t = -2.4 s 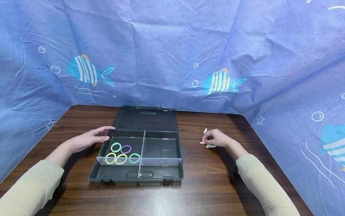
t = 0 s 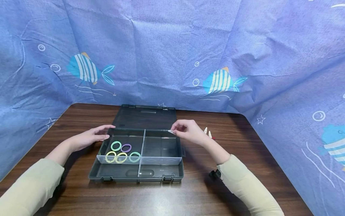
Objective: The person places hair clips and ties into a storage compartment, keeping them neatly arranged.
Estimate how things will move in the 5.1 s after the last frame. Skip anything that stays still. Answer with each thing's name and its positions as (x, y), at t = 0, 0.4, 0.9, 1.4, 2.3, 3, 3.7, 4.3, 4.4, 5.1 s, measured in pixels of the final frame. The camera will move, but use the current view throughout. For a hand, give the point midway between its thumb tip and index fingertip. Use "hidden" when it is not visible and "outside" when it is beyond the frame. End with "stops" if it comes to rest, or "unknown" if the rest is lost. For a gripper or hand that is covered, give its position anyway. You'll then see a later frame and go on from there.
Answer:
white hair clip: (172, 132) (163, 138) (155, 146) (153, 154) stops
right hand: (173, 132) (163, 138) (155, 146) (153, 154) (151, 157) (154, 154) (169, 148) (187, 144) (191, 144) (208, 144)

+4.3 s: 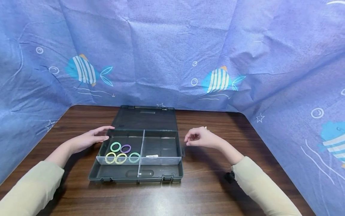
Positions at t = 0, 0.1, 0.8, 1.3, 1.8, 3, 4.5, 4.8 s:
white hair clip: hidden hidden hidden (211, 144) (210, 145) (208, 144) (197, 135) (192, 132)
right hand: (186, 144) (190, 144) (207, 143) (211, 144) (211, 145) (211, 146) (197, 135) (192, 133)

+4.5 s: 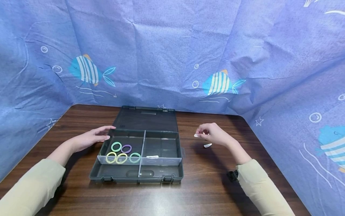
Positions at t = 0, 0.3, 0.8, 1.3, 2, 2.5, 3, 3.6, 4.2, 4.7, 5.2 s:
white hair clip: (198, 136) (193, 133) (182, 134) (172, 134) (160, 140) (155, 146) (152, 151) stops
right hand: (198, 136) (193, 134) (184, 134) (172, 135) (159, 140) (154, 146) (151, 152) (152, 153) (153, 153) (153, 153) (159, 148)

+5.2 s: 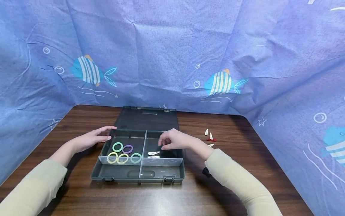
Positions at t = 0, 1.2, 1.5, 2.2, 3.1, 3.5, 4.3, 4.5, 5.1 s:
white hair clip: (210, 145) (210, 145) (210, 145) (210, 145) (209, 145) (208, 146) (206, 142) (205, 141) (198, 134)
right hand: (160, 148) (197, 138) (203, 137) (210, 141) (208, 147) (209, 147) (207, 143) (205, 141) (198, 136)

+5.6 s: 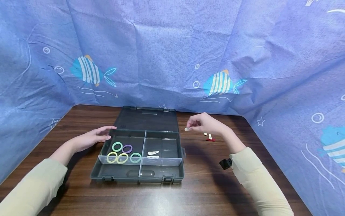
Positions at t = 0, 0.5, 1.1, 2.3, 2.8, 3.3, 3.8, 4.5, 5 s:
white hair clip: (188, 129) (174, 128) (160, 135) (153, 147) stops
right hand: (189, 130) (174, 129) (159, 135) (152, 147) (151, 148) (155, 147) (165, 146) (186, 142) (201, 138)

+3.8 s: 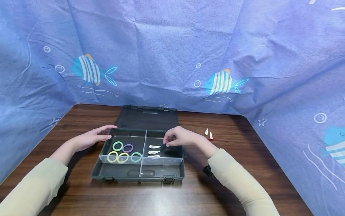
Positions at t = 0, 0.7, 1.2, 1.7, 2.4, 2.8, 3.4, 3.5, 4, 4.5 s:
right hand: (165, 145) (187, 141) (202, 138) (211, 137) (214, 140) (212, 140) stops

